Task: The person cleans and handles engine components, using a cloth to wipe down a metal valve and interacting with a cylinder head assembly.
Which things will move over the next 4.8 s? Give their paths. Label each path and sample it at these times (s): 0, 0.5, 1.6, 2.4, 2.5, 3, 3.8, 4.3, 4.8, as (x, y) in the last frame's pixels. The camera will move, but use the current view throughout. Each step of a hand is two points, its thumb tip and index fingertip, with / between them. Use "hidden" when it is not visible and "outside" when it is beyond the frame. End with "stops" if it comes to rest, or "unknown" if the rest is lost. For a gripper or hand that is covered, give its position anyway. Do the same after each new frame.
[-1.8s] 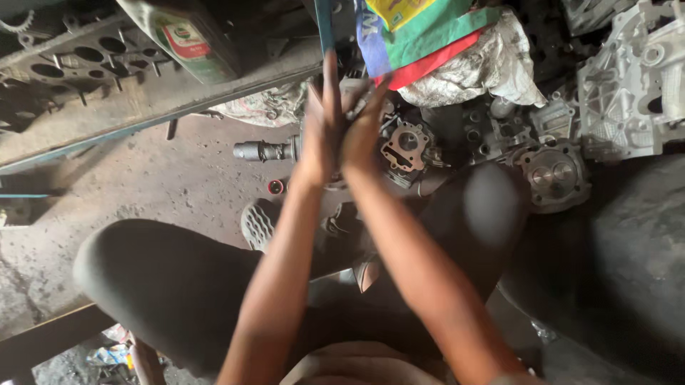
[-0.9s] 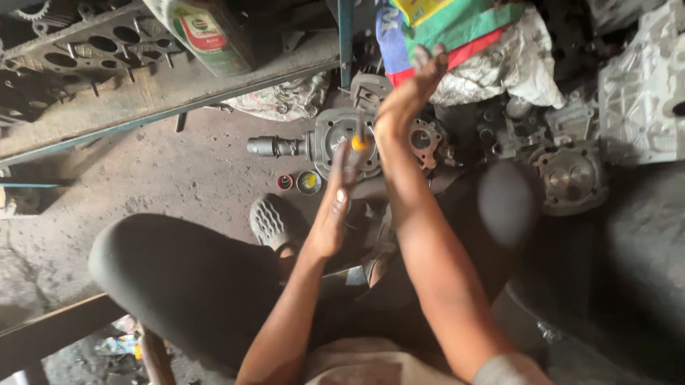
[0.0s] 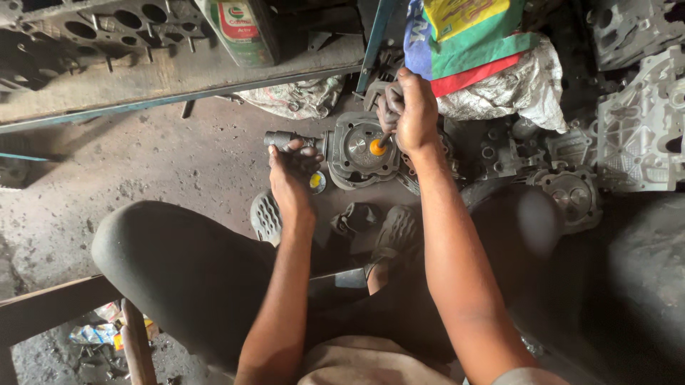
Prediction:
valve lapping stick with orange suction cup: (387, 136) (384, 112) (389, 135) (403, 140) (403, 128) (405, 139) stops
left hand: (271, 150)/(301, 144) (386, 32)/(414, 4) (384, 156)/(381, 109) (402, 258)/(391, 233) (401, 257)/(391, 229) (401, 259)/(391, 229) (396, 262)/(388, 235) (391, 257)/(382, 229) (374, 178)/(358, 156)
right hand: (402, 75)/(406, 112) (414, 91)/(409, 79) (435, 88)/(440, 77) (411, 122)/(407, 117) (413, 123)/(408, 120) (412, 115)/(405, 118) (411, 129)/(411, 122) (436, 96)/(428, 131) (433, 90)/(410, 119)

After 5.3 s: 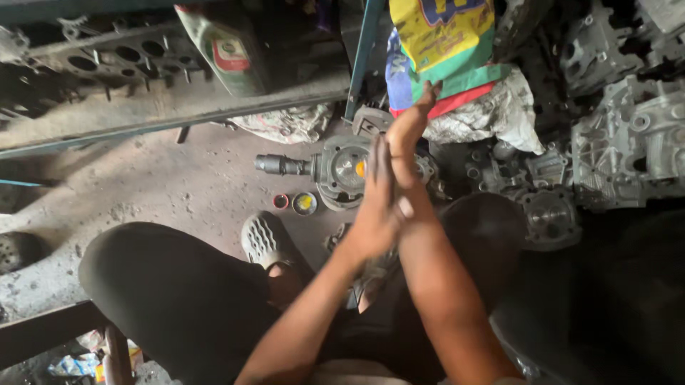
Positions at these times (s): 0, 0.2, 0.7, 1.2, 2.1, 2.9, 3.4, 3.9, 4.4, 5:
valve lapping stick with orange suction cup: (369, 163) (355, 156) (374, 156) (367, 164) (366, 167) (368, 164) (371, 163) (364, 162) (363, 155) (369, 153)
left hand: (395, 166)/(370, 104) (344, 87)/(365, 57) (349, 243)/(350, 230) (310, 221)/(292, 207) (307, 227)/(301, 210) (315, 228)/(301, 207) (320, 229)/(305, 209) (327, 211)/(343, 200) (343, 189)/(347, 163) (340, 183)/(351, 161)
right hand: (425, 92)/(429, 81) (386, 129)/(381, 115) (398, 111)/(374, 120) (375, 124)/(381, 151) (381, 122)/(384, 149) (381, 122)/(383, 150) (382, 119)/(383, 146) (370, 152)/(362, 141) (368, 143)/(362, 140) (373, 142)/(370, 137)

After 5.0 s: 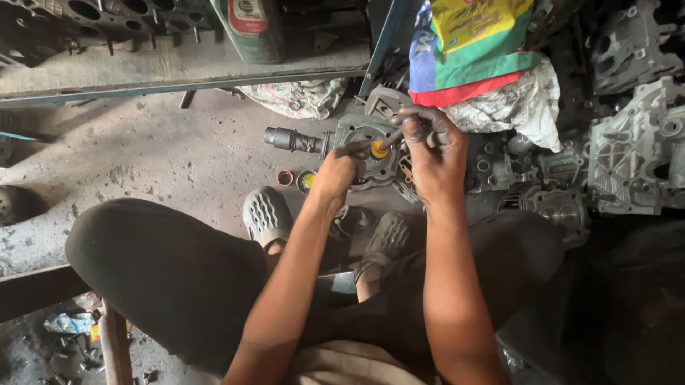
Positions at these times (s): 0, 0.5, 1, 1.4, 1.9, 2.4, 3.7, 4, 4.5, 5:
valve lapping stick with orange suction cup: (397, 135) (413, 131) (415, 132) (392, 141) (390, 147) stops
left hand: (357, 166)/(370, 144) (358, 168)/(367, 144) (356, 170)/(370, 146) (340, 165)/(355, 143) (298, 198)/(285, 184) (308, 217)/(305, 192) (334, 214)/(333, 209) (342, 226)/(340, 225) (339, 213)/(338, 217) (340, 212)/(339, 217)
right hand: (404, 124)/(400, 118) (452, 106)/(446, 100) (462, 104)/(455, 100) (390, 122)/(407, 121) (377, 131)/(408, 131) (378, 129)/(410, 131) (379, 129)/(390, 125) (386, 124)/(393, 120) (384, 131)/(393, 121) (405, 91)/(409, 128)

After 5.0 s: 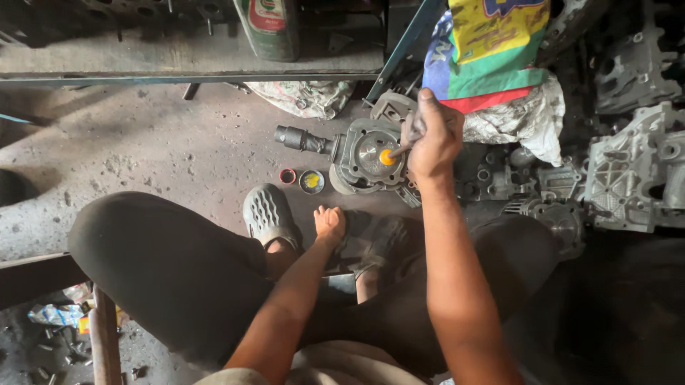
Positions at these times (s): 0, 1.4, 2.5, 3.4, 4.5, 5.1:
valve lapping stick with orange suction cup: (404, 149) hidden (409, 137) (421, 138) (410, 133) (422, 135)
left hand: (339, 213)/(337, 217) (414, 91)/(430, 61) (381, 180)/(374, 131) (408, 142)/(397, 114) (394, 233)/(388, 208) (346, 228)/(337, 219)
right hand: (424, 95)/(425, 131) (431, 104)/(425, 92) (477, 81)/(477, 67) (446, 103)/(422, 110) (438, 101)/(427, 88) (447, 128)/(443, 120)

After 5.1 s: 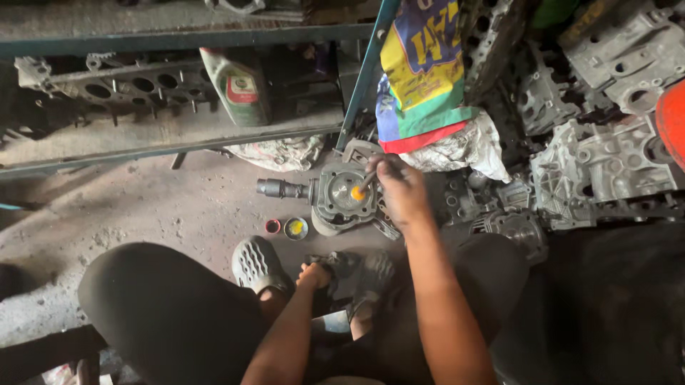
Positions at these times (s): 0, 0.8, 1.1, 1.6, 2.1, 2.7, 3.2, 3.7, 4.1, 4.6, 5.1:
valve lapping stick with orange suction cup: (370, 176) (365, 188) (368, 181) (383, 176) (367, 179) (427, 179) (421, 185) (384, 192) (382, 190) (409, 177) (319, 272)
metal engine valve: hidden hidden hidden hidden hidden (366, 225) (364, 233) (337, 235) (338, 238) (345, 231) (218, 184)
dark grey wiping cloth: (335, 268) (340, 274) (340, 277) (340, 264) (339, 267) (318, 263) (315, 258) (319, 257) (325, 261) (319, 268) (224, 243)
left hand: (332, 272)/(322, 265) (334, 256)/(327, 260) (335, 275)/(326, 269) (330, 251)/(325, 251) (331, 248)/(325, 248) (324, 241)/(323, 237) (314, 240)/(313, 244) (322, 249)/(324, 250) (338, 247)/(336, 245) (328, 256)/(326, 253) (185, 224)/(198, 233)
right hand: (389, 168)/(385, 163) (368, 180)/(372, 172) (376, 167)/(369, 171) (376, 167)/(372, 163) (357, 190)/(362, 187) (411, 181)/(404, 194) (411, 183)/(403, 197) (362, 201)/(358, 212) (361, 201)/(357, 213) (376, 183)/(377, 193) (328, 272)/(329, 263)

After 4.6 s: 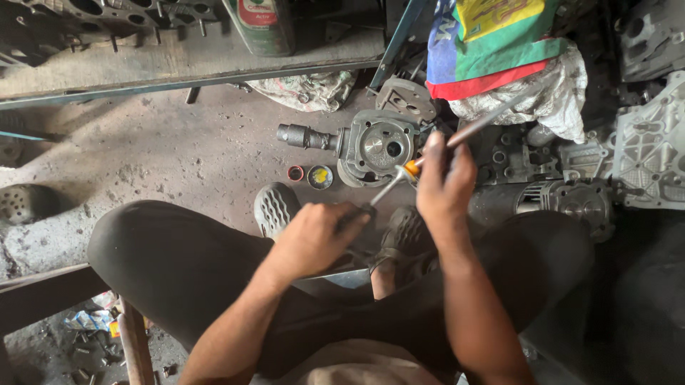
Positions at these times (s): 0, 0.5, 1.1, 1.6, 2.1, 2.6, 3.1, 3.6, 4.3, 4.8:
valve lapping stick with orange suction cup: (476, 125) (346, 221) hidden hidden hidden hidden hidden hidden hidden hidden
metal engine valve: (384, 190) (231, 124) (191, 133) (338, 217) (333, 207) (329, 231) (323, 187) (314, 198) (327, 206) (334, 223)
dark grey wiping cloth: (351, 231) (242, 194) (260, 207) (341, 231) (352, 224) (357, 248) (342, 235) (338, 231) (347, 247) (340, 276)
left hand: (362, 220)/(360, 214) (196, 172)/(212, 183) (208, 176)/(223, 166) (295, 208)/(304, 186) (316, 215)/(321, 194) (284, 174)/(292, 203) (304, 183)/(320, 158) (302, 184)/(291, 173) (329, 207)/(302, 192) (321, 220)/(327, 213)
right hand: (431, 132)/(429, 143) (356, 222)/(358, 213) (334, 256)/(323, 230) (381, 256)/(372, 249) (361, 226)/(344, 201) (395, 272)/(386, 269) (365, 229)/(336, 200) (349, 231)/(328, 203) (362, 229)/(360, 187) (355, 247)/(342, 225)

